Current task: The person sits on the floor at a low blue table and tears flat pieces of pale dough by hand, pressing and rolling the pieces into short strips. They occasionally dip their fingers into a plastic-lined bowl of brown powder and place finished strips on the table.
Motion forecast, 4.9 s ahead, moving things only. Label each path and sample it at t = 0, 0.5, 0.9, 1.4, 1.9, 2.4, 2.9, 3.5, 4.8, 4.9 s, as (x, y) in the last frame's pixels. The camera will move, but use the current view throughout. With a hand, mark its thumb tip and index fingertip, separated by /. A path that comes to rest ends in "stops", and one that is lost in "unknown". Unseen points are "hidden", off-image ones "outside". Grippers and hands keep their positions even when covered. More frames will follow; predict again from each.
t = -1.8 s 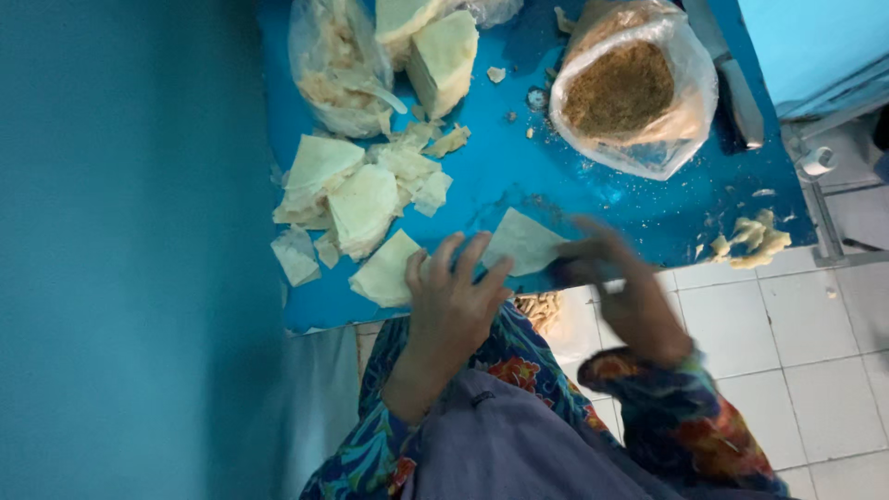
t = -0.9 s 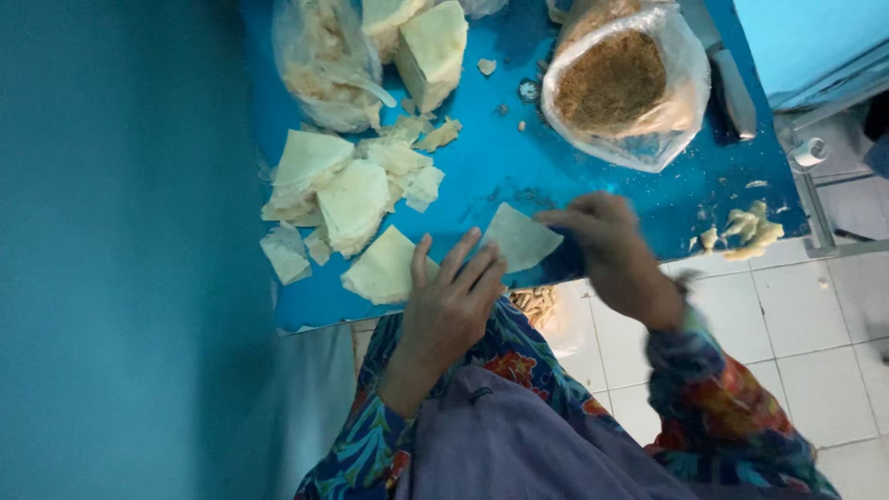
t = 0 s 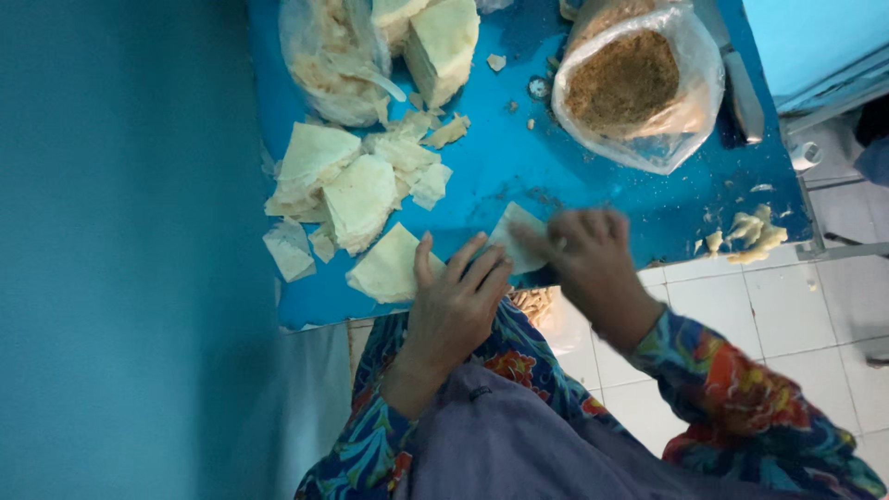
thin pale dough wrapper: (517, 237) (517, 237) (517, 237) (517, 237) (517, 237) (517, 237) (526, 237) (523, 236) (516, 219) (513, 223)
left hand: (505, 285)/(506, 265) (503, 283)/(505, 258) (500, 286)/(503, 262) (498, 281)/(499, 267) (491, 257)/(481, 253) (488, 257)/(479, 254) (502, 257)/(501, 255) (504, 271)/(513, 248) (518, 240)/(512, 234) (508, 238)/(510, 237)
right hand: (558, 258)/(522, 229) (583, 242)/(578, 228) (629, 160)/(607, 139) (578, 98)/(584, 80) (584, 158)/(586, 138) (561, 258)/(538, 238) (562, 237)/(560, 209) (567, 250)/(549, 202) (530, 238)/(516, 178) (529, 233)/(511, 167)

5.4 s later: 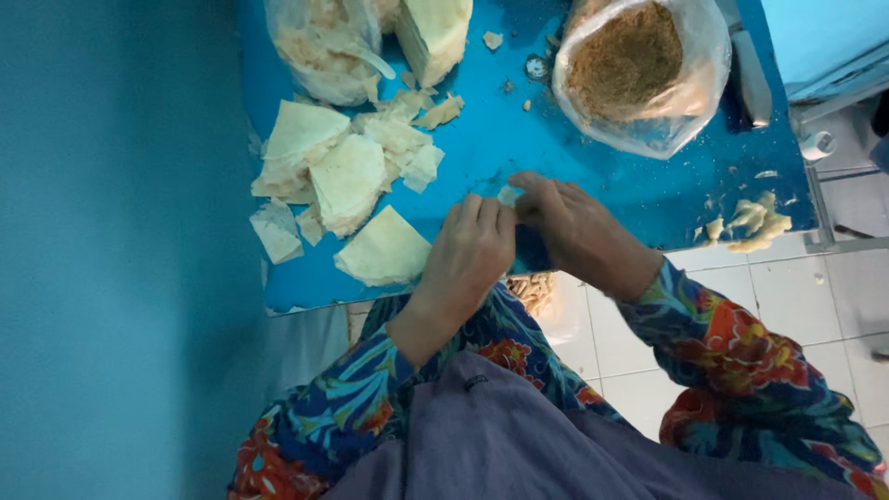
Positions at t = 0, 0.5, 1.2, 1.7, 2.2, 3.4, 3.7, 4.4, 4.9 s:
thin pale dough wrapper: (510, 199) (511, 228) (499, 216) (594, 234) (599, 222) stops
thin pale dough wrapper: hidden hidden hidden hidden hidden hidden hidden (470, 227) (553, 185)
small stack of dough wrappers: (382, 249) (382, 249) (408, 244) (410, 259) (613, 175) (486, 236) (471, 235) (457, 234) (418, 240)
left hand: (492, 234)/(496, 224) (505, 276)/(510, 235) (407, 255)/(376, 213) (395, 258)/(389, 237) (444, 256)/(437, 217) (445, 238)/(461, 221) (447, 235)/(457, 214) (478, 245)/(457, 216) (406, 245)/(383, 221)
right hand: (524, 234)/(516, 180) (546, 250)/(525, 209) (519, 225)/(506, 168) (619, 239)/(607, 195) (619, 198)/(659, 104) (511, 237)/(547, 148) (496, 256)/(509, 186) (498, 262)/(514, 194) (586, 185)/(604, 135)

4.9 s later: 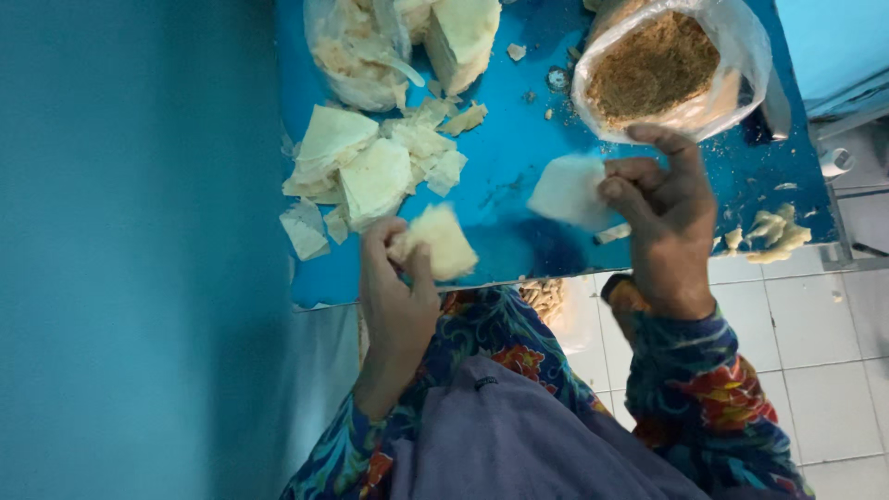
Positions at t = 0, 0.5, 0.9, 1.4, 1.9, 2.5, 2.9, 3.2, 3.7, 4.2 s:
thin pale dough wrapper: (572, 192) (517, 226) stops
small stack of dough wrappers: (438, 243) (411, 234) stops
left hand: (424, 249)/(402, 224) (496, 278)/(498, 257) (494, 282)/(499, 261) (502, 279)/(504, 254) (500, 280)/(504, 255) (498, 289)/(503, 262) (501, 285)/(507, 258) (502, 283)/(507, 256) (502, 281)/(505, 254) (492, 251)/(478, 241)
right hand: (604, 193)/(622, 145) (768, 273)/(736, 234) (792, 292)/(763, 265) (527, 225)/(500, 196) (545, 253)/(501, 219) (656, 196)/(616, 184) (669, 78)/(662, 35) (663, 73)/(659, 42) (600, 94)/(612, 68) (580, 165)/(592, 146)

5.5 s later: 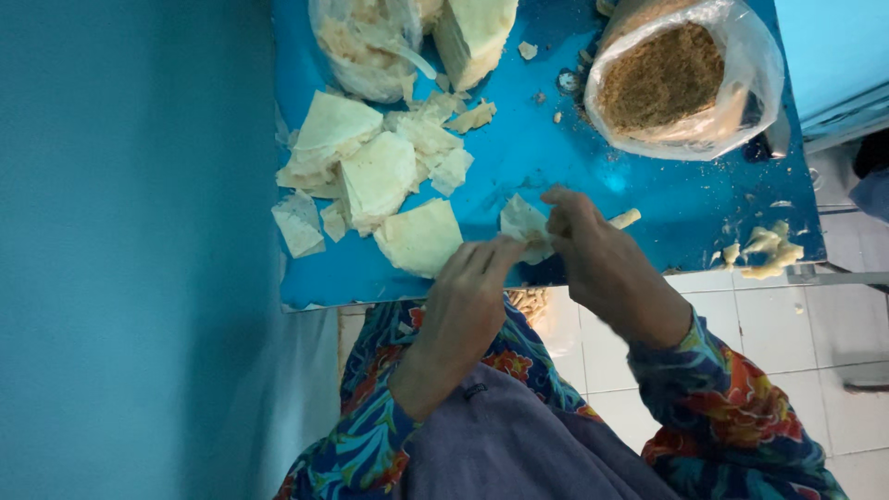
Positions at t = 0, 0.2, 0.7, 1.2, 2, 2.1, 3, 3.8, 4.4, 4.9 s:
thin pale dough wrapper: (526, 229) (522, 228) (518, 214) (519, 210) (519, 228) (520, 228) (526, 234) (639, 236) stops
thin pale dough wrapper: hidden hidden hidden hidden hidden hidden hidden (450, 185) (597, 182) (539, 250)
small stack of dough wrappers: (420, 237) (420, 237) (420, 237) (420, 237) (420, 237) (420, 237) (439, 243) (447, 234) (436, 236) (406, 231)
left hand: (492, 275)/(515, 244) (500, 277)/(519, 247) (504, 237)/(510, 225) (500, 242)/(505, 230) (503, 247)/(502, 241) (498, 254)/(498, 246) (420, 229)/(404, 205) (446, 206)/(428, 164) (420, 228)/(415, 188) (492, 285)/(502, 273)
right hand: (562, 244)/(553, 201) (559, 246)/(549, 198) (522, 244)/(510, 177) (529, 237)/(529, 187) (530, 246)/(530, 187) (534, 247)/(534, 187) (538, 242)/(540, 192) (459, 229)/(469, 168) (602, 193)/(629, 153) (776, 311)/(770, 253)

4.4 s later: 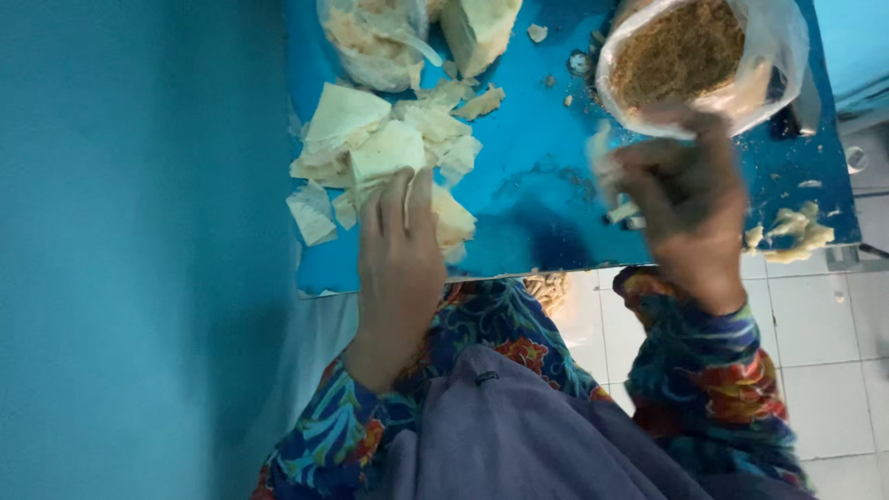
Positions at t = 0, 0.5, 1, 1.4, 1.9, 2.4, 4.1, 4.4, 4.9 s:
thin pale dough wrapper: (606, 164) (549, 233) stops
small stack of dough wrappers: (444, 222) (416, 218) stops
left hand: (433, 216)/(427, 176) (506, 273)/(516, 260) (508, 273)/(517, 261) (510, 272)/(520, 257) (516, 268)/(526, 254) (509, 269)/(522, 254) (496, 263)/(481, 246) (500, 262)/(483, 248) (499, 253)/(487, 247)
right hand: (616, 176)/(643, 134) (807, 297)/(801, 237) (828, 310)/(816, 265) (809, 270)/(776, 249) (567, 239)/(552, 207) (585, 230)/(550, 200) unknown

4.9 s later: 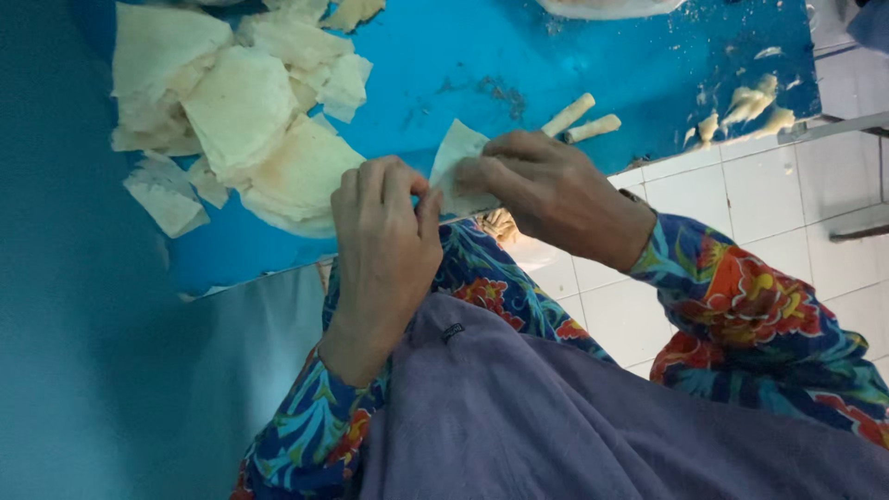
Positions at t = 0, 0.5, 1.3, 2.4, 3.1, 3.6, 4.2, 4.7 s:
thin pale dough wrapper: (460, 167) (475, 171) (476, 168) (463, 150) (468, 149) (472, 168) (462, 146) (527, 78)
left hand: (436, 194)/(420, 190) (443, 198)/(431, 181) (464, 208)/(464, 181) (460, 193)/(464, 162) (464, 169)/(453, 165) (451, 198)/(450, 186) (448, 170)/(398, 105) (425, 168)/(396, 123)
right hand: (479, 186)/(465, 169) (505, 153)/(493, 114) (531, 155)/(501, 106) (478, 169)/(457, 109) (495, 164)/(473, 91) (501, 177)/(484, 109) (489, 144)/(468, 86) (714, 179)/(823, 132)

